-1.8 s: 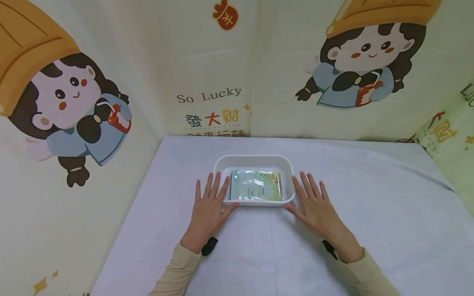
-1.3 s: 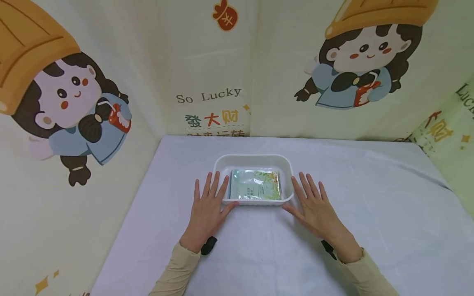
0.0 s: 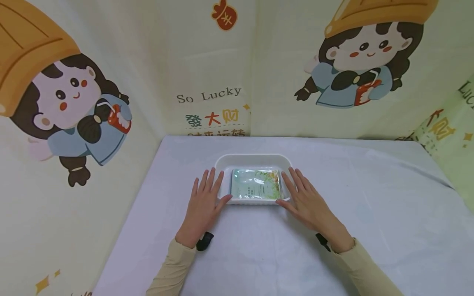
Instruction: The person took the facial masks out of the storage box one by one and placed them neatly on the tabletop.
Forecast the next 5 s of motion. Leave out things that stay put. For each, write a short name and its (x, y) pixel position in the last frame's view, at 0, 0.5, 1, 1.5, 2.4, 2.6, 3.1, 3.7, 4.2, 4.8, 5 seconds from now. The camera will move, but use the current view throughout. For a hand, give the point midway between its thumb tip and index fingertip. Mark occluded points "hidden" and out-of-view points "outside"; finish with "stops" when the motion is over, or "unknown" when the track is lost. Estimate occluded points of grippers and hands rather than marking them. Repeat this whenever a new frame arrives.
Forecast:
right hand: (282, 190) (279, 183) (276, 181) (272, 179) (266, 178) (264, 178) (260, 180) stops

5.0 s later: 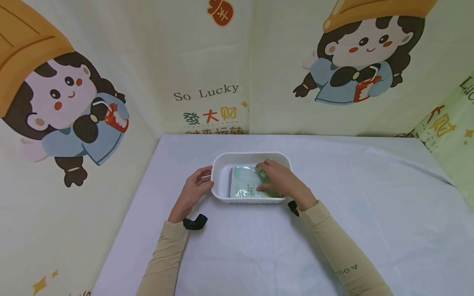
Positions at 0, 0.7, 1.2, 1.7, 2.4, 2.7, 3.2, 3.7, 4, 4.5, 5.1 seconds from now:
green facial mask packet: (255, 183) (254, 182) (255, 182) (255, 181) (255, 182) (257, 179) (258, 176) (264, 171) (268, 168) (275, 166) (286, 162)
right hand: (257, 181) (257, 178) (258, 174) (260, 171) (262, 171) (264, 167) (267, 163) (274, 158) (279, 156) (286, 153) (297, 149)

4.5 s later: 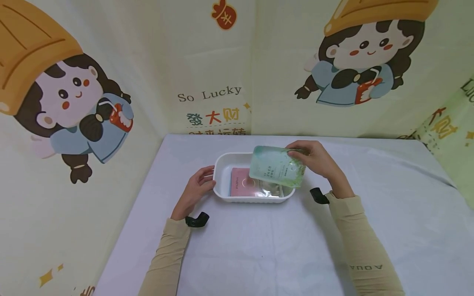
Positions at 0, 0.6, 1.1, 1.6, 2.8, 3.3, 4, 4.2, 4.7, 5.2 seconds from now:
green facial mask packet: (277, 166) (287, 162) (298, 160) (309, 161) (326, 161) (322, 162) (317, 165) (316, 165) (312, 163) (309, 162)
right hand: (287, 153) (299, 150) (310, 147) (322, 147) (338, 146) (333, 148) (323, 151) (322, 150) (318, 150) (315, 150)

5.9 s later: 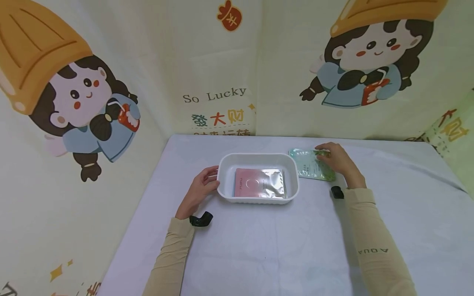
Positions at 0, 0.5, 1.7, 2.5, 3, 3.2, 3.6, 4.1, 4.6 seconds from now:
right hand: (318, 154) (317, 153) (295, 161) (274, 171) (271, 178) stops

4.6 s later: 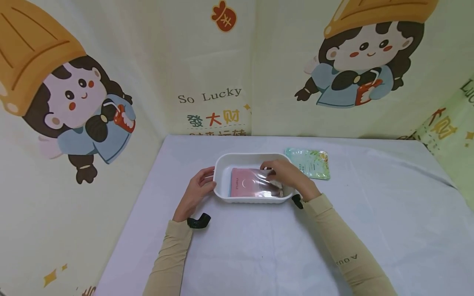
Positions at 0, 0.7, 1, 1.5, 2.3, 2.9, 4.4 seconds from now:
pink and silver facial mask packet: (256, 183) (255, 182) (255, 181) (259, 177) (271, 168) (289, 163) (325, 162)
right hand: (263, 177) (263, 173) (264, 171) (269, 167) (285, 159) (304, 153) (343, 152)

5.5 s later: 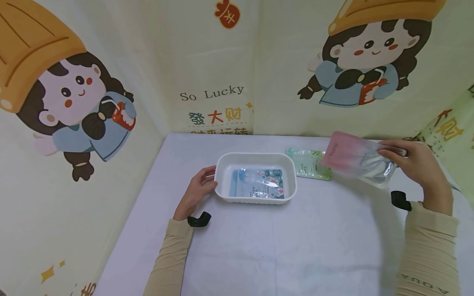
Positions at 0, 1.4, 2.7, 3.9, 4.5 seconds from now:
pink and silver facial mask packet: (359, 160) (368, 171) (360, 171) stops
right hand: (385, 149) (385, 160) (376, 159) (365, 161) (348, 159)

